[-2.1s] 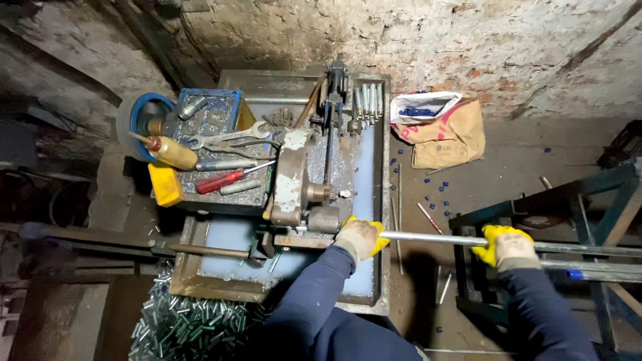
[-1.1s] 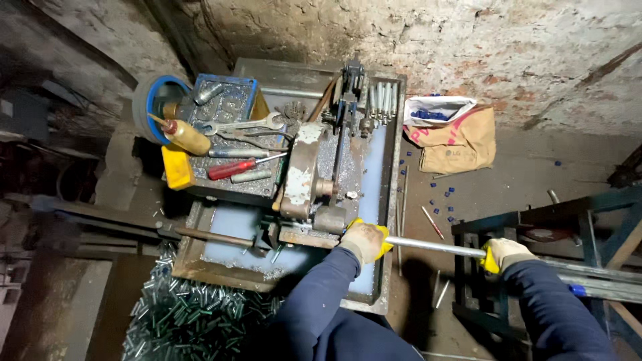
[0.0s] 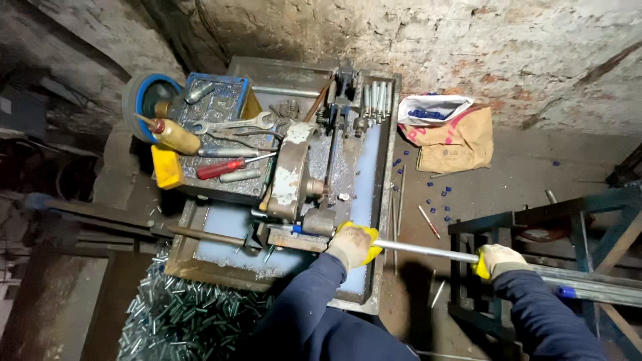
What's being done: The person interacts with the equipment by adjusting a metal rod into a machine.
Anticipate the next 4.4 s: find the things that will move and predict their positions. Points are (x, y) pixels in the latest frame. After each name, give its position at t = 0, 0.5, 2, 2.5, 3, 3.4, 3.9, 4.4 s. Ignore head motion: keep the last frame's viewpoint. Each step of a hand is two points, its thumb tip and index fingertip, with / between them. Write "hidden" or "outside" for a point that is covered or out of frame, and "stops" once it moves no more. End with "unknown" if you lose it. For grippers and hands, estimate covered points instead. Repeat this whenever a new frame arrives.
right hand: (482, 270)/(487, 261) (478, 264)/(485, 256) (475, 262)/(478, 257) (473, 253)/(479, 248) (505, 271)/(508, 265) (487, 271)/(494, 266) (487, 269)/(490, 260) (483, 260)/(485, 257)

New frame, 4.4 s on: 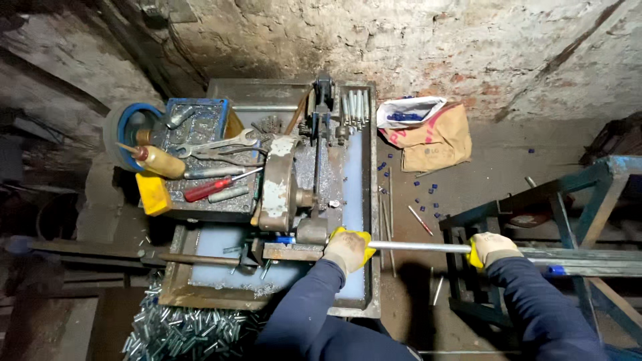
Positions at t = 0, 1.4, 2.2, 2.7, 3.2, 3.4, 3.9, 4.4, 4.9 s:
right hand: (475, 251)/(476, 248) (468, 261)/(472, 254) (467, 242)/(473, 239) (493, 254)/(497, 246) (472, 253)/(475, 250) (470, 250)/(474, 247) (474, 251)/(479, 243) (459, 251)/(468, 240) (464, 253)/(467, 246)

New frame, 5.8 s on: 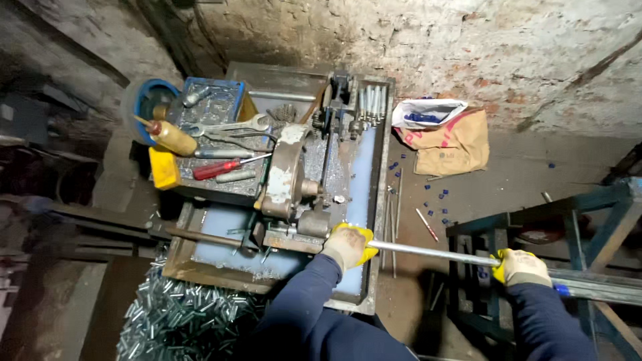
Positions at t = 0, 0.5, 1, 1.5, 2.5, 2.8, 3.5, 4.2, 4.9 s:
long silver metal rod: (451, 256) (445, 257) (440, 251) (438, 249) (441, 246) (439, 244) (443, 255) (440, 250) (434, 251)
right hand: (495, 267)/(496, 259) (469, 269)/(476, 260) (471, 262)/(476, 258) (453, 260)/(470, 249) (463, 256)/(470, 251) (461, 252)/(471, 246) (467, 268)/(475, 258) (471, 261)/(475, 258) (458, 261)/(471, 252)

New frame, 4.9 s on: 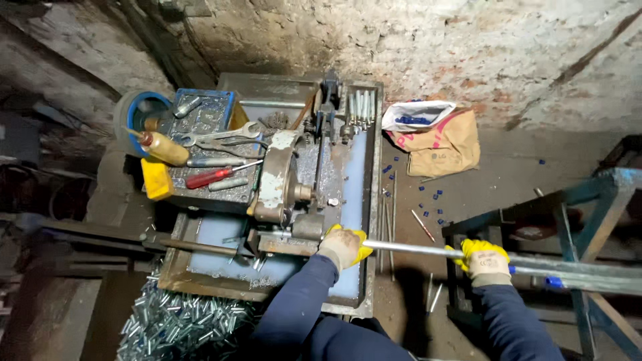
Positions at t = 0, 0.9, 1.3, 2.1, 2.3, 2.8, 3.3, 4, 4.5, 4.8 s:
long silver metal rod: (433, 251) (439, 242) (444, 246) (442, 252) (441, 254) (440, 248) (436, 245) (434, 252) (437, 243) (437, 238)
left hand: (371, 250)/(359, 244) (374, 240)/(366, 237) (372, 243)/(360, 241) (373, 253)/(363, 245) (374, 252)/(364, 245) (376, 248)/(365, 245) (375, 244)/(364, 240) (372, 252)/(363, 247) (378, 243)/(366, 240) (377, 239)/(364, 236)
right hand: (458, 259)/(470, 250) (463, 251)/(473, 246) (486, 256)/(489, 248) (468, 263)/(471, 256) (468, 260)/(471, 256) (470, 259)/(477, 253) (465, 255)/(472, 245) (459, 266)/(468, 258) (464, 259)/(471, 247) (460, 251)/(470, 245)

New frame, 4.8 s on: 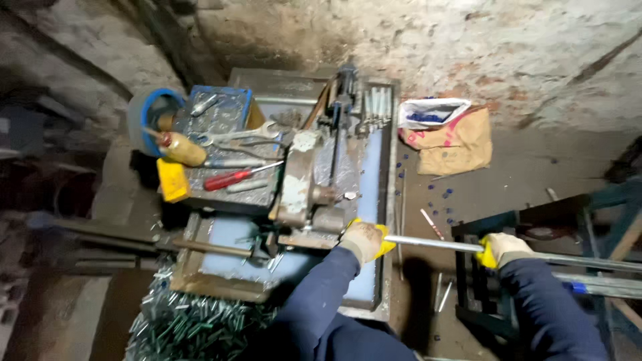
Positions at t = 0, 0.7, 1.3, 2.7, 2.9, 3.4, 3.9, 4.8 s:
long silver metal rod: (453, 246) (459, 259) (458, 258) (454, 258) (454, 261) (456, 255) (460, 250) (458, 255)
left hand: (394, 246)/(380, 243) (391, 258)/(380, 251) (390, 256)/(379, 251) (388, 258)/(374, 254) (389, 257)/(377, 252) (393, 250)/(378, 245) (392, 249)/(378, 245) (391, 255)/(381, 250)
right hand: (476, 259)/(486, 252) (489, 272)/(493, 265) (488, 268)/(494, 262) (475, 268)/(483, 261) (474, 272)/(484, 262) (481, 265)/(488, 254) (496, 263)/(497, 251) (488, 269)/(494, 260)

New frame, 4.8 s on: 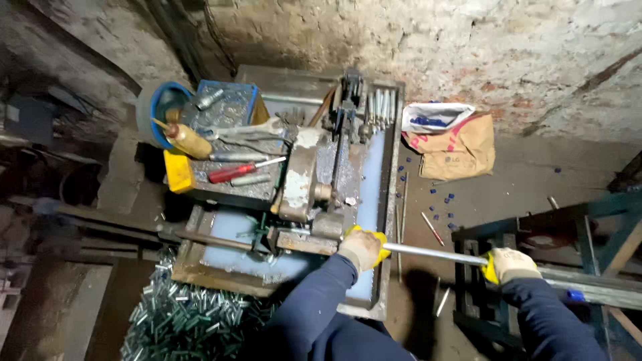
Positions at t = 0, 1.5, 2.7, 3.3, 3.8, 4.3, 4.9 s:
right hand: (484, 271)/(491, 263) (470, 273)/(479, 265) (505, 279)/(507, 273) (487, 271)/(493, 264) (485, 266)/(495, 260) (469, 261)/(485, 252) (474, 269)/(482, 263)

